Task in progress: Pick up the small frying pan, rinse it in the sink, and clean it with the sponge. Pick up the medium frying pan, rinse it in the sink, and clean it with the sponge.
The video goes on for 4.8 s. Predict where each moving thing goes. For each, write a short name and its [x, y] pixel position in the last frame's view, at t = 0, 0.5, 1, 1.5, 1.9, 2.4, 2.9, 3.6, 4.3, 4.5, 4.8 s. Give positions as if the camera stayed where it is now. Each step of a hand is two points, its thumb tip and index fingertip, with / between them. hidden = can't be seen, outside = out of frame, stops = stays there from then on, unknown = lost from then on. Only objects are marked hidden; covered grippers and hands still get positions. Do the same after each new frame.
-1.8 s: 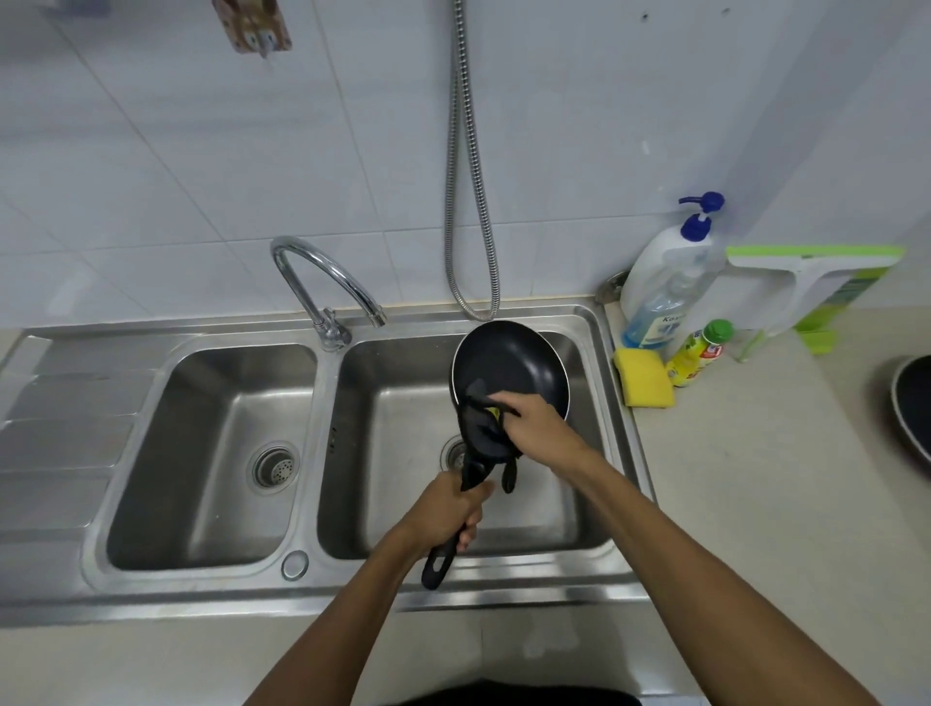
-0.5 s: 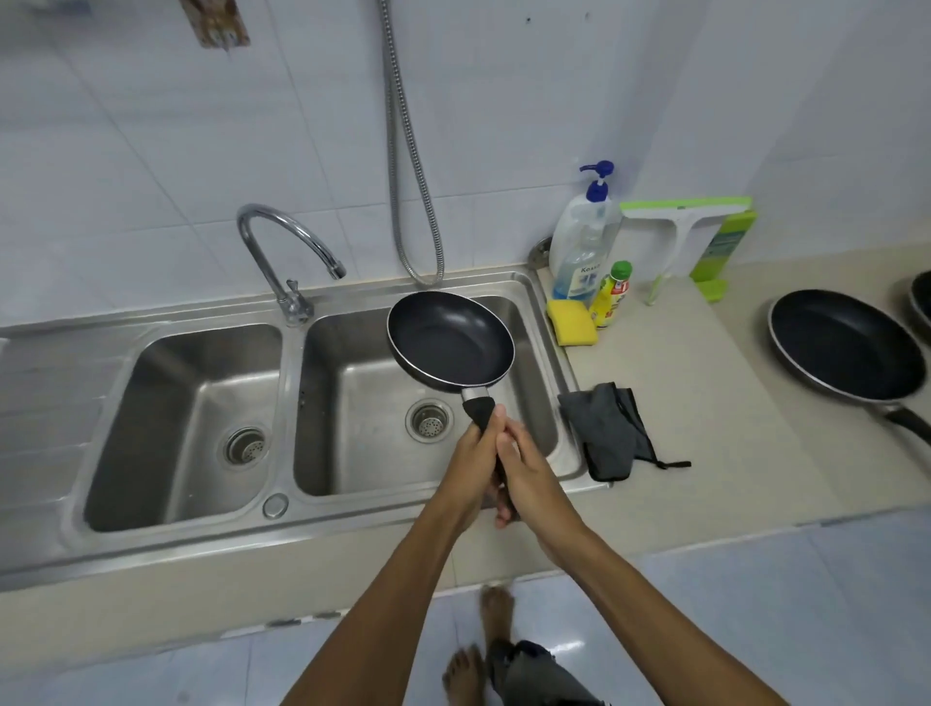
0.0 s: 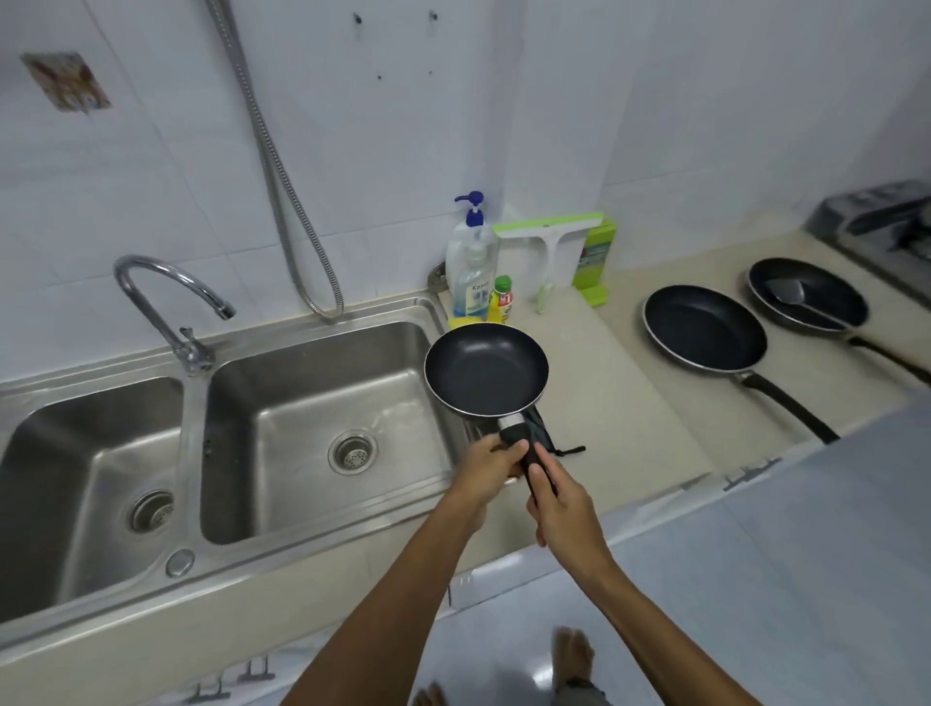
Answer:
small black frying pan: [487, 370] [574, 354] stops
medium black frying pan with purple underside: [704, 329] [704, 329] [704, 329] [704, 329] [704, 329] [704, 329] [704, 329] [689, 338] [714, 282] [673, 286] [532, 331]
left hand: [526, 446]/[534, 445] [626, 413]/[628, 409] [626, 413]/[622, 406] [619, 421]/[614, 416] [616, 419]/[609, 415] [622, 418]/[598, 416] [757, 380]/[717, 372] [765, 378]/[768, 384] [796, 353]/[791, 360] [770, 380]/[775, 386] [637, 433]/[649, 444]
right hand: [534, 466]/[532, 443] [637, 428]/[626, 409] [643, 426]/[632, 409] [635, 439]/[626, 421] [632, 439]/[623, 422] [641, 430]/[635, 418] [762, 380]/[761, 373] [772, 377]/[758, 375] [803, 364]/[793, 345] [777, 397]/[765, 371] [650, 451]/[632, 417]

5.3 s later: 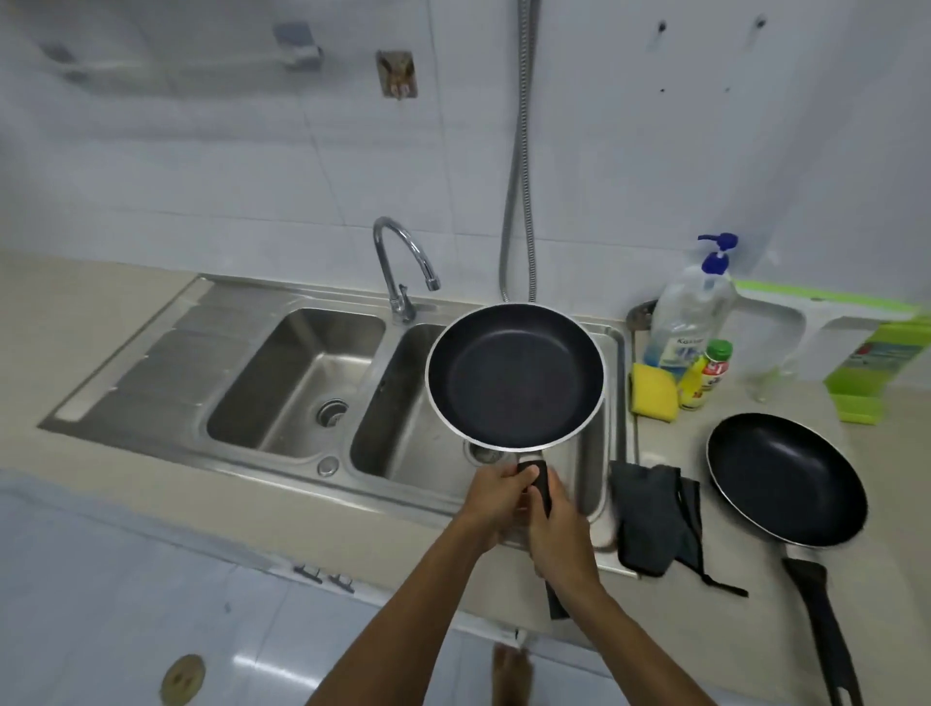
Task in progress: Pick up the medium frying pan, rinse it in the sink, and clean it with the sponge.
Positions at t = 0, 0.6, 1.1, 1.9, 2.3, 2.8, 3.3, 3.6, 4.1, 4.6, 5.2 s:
medium black frying pan with purple underside: [515, 377] [447, 367] [434, 365] stops
left hand: [534, 477]/[543, 483] [454, 451]/[454, 456] [444, 450]/[446, 451] [411, 316]/[410, 296] [407, 355]/[404, 332] [407, 358]/[404, 333] [405, 358]/[404, 335] [404, 357]/[404, 334] [393, 360]/[404, 333] [387, 352]/[399, 333] [377, 316]/[390, 302]
right hand: [534, 488]/[538, 461] [450, 453]/[456, 435] [439, 450]/[447, 427] [441, 452]/[458, 430] stops

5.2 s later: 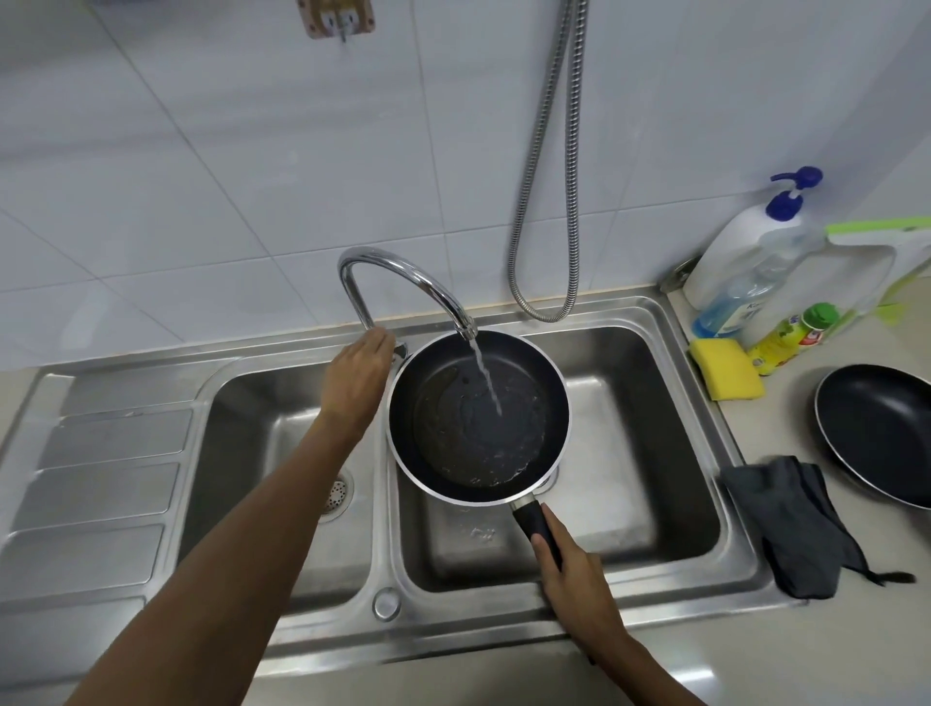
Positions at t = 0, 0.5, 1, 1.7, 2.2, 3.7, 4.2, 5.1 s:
medium black frying pan with purple underside: [479, 416] [480, 416] [496, 426] [520, 416] [527, 416] [545, 407] [536, 401] [535, 395]
yellow sponge: [726, 368] [726, 368] [726, 368] [726, 368] [714, 368] [496, 376] [491, 376] [518, 429]
left hand: [373, 377]/[385, 353] [391, 356]/[397, 317] [551, 518]/[560, 566] [567, 535]/[567, 562] [569, 535]/[564, 563] [530, 537]/[519, 556] [529, 534]/[522, 551] [529, 530]/[524, 543]
right hand: [537, 536]/[540, 498] [535, 537]/[538, 497] [556, 561]/[545, 529] [704, 409]/[731, 383] [714, 406]/[719, 387] [490, 405]/[484, 380] [482, 401]/[477, 376] [513, 461]/[502, 435]

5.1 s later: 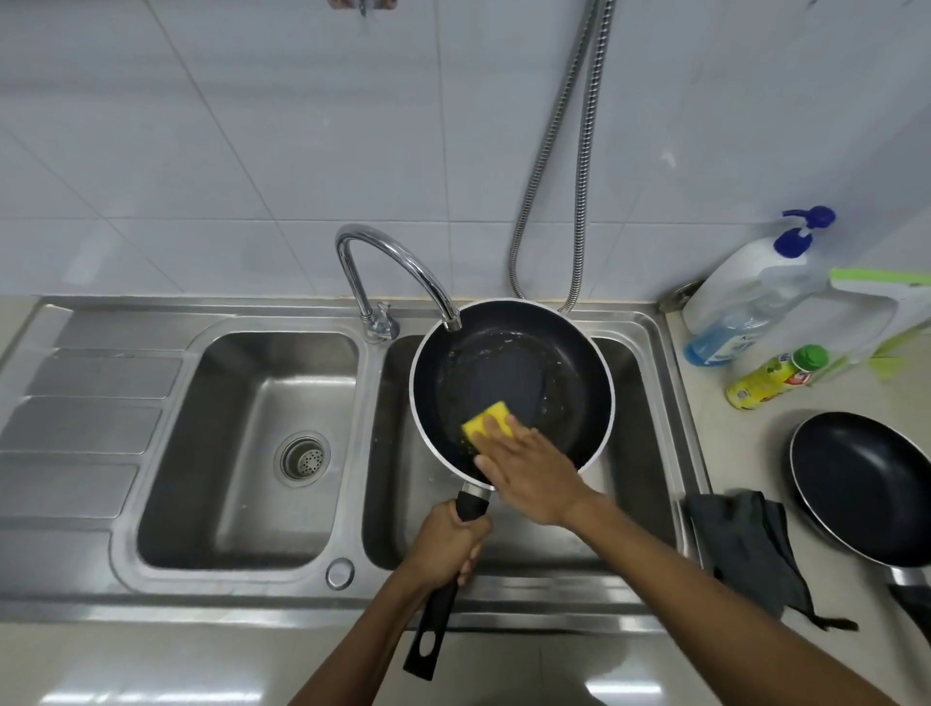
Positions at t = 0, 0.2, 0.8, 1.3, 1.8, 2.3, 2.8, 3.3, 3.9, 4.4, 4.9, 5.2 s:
medium black frying pan with purple underside: [512, 395] [528, 406] [521, 405] [523, 412] [520, 416] [487, 389] [521, 403] [505, 400] [506, 403] [472, 413] [499, 415] [501, 411]
yellow sponge: [490, 425] [484, 366] [503, 354] [471, 366] [460, 442] [472, 462] [511, 340] [445, 423] [512, 405] [593, 399] [591, 403] [599, 398]
left hand: [485, 525]/[477, 537] [500, 542]/[490, 558] [491, 542]/[479, 558] [497, 550]/[484, 568] [496, 551]/[488, 567] [482, 525]/[475, 540] [496, 539]/[487, 549] [486, 535]/[479, 544] [497, 530]/[487, 547] [472, 538]/[461, 562] [503, 542]/[498, 552] [510, 541]/[508, 558]
right hand: [480, 456]/[475, 430] [475, 388]/[472, 367] [492, 381]/[489, 357] [461, 391]/[457, 367] [473, 469]/[449, 449] [495, 467]/[475, 461] [539, 369]/[518, 338] [451, 456]/[438, 423] [517, 401]/[509, 401] [601, 387]/[595, 411] [601, 404]/[596, 414] [588, 385]/[600, 390]

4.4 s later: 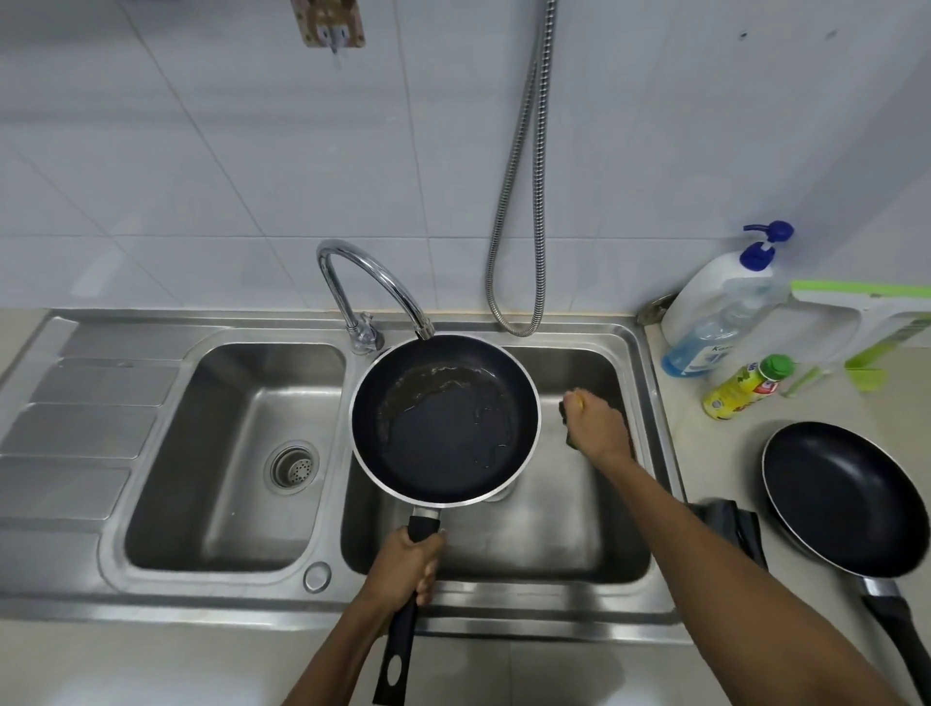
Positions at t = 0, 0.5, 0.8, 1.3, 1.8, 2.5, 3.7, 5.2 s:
medium black frying pan with purple underside: [445, 419] [473, 421] [475, 417] [503, 420] [511, 422] [498, 428] [490, 391] [482, 407]
yellow sponge: [567, 408] [569, 412] [576, 407] [687, 401] stops
left hand: [442, 541]/[428, 563] [474, 546]/[467, 555] [481, 545]/[475, 560] [505, 552]/[501, 564] [525, 554]/[522, 569] [548, 510]/[568, 545] [375, 421]/[364, 378] [561, 479]/[577, 514]
right hand: [575, 395]/[569, 419] [578, 413]/[574, 423] [564, 394]/[579, 400] [647, 441]/[679, 416] [618, 451]/[630, 452] [540, 543]/[544, 509] [530, 525]/[542, 482] [555, 526]/[542, 488]

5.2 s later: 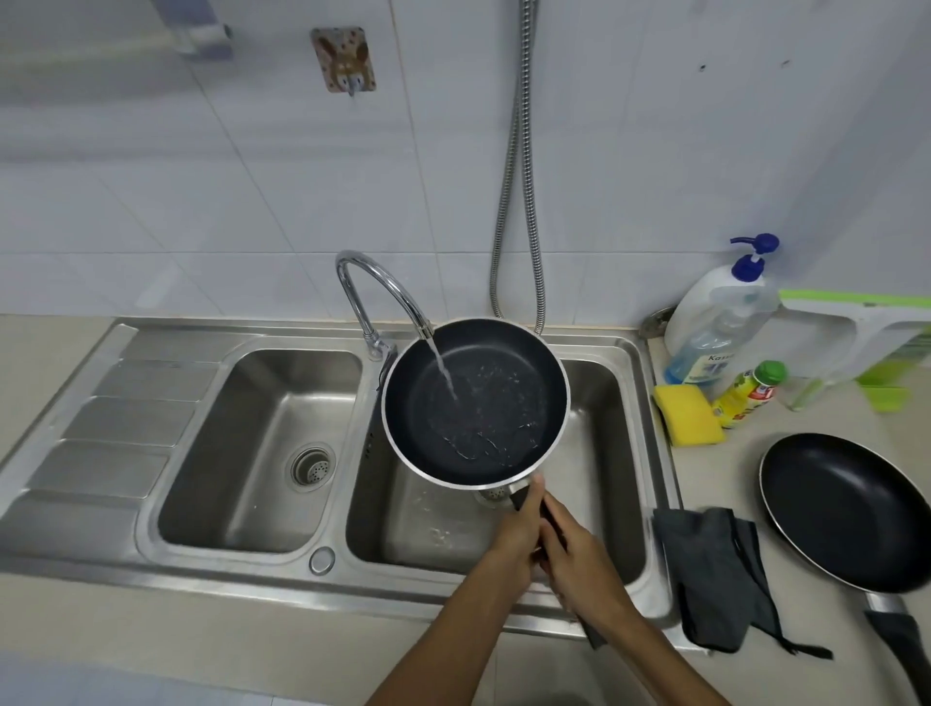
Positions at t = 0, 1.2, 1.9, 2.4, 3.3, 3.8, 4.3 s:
medium black frying pan with purple underside: [476, 403] [472, 411] [465, 419] [493, 425] [520, 397] [532, 405] [525, 424]
left hand: [548, 473]/[565, 510] [528, 482]/[543, 521] [523, 490]/[540, 533] [563, 502]/[578, 535] [604, 458]/[632, 511] [418, 423]/[433, 459] [370, 364]/[377, 357]
right hand: [540, 517]/[527, 478] [522, 520]/[514, 477] [516, 527]/[509, 483] [552, 549]/[551, 491] [608, 579]/[604, 513] [604, 568]/[613, 509] [569, 588]/[588, 531]

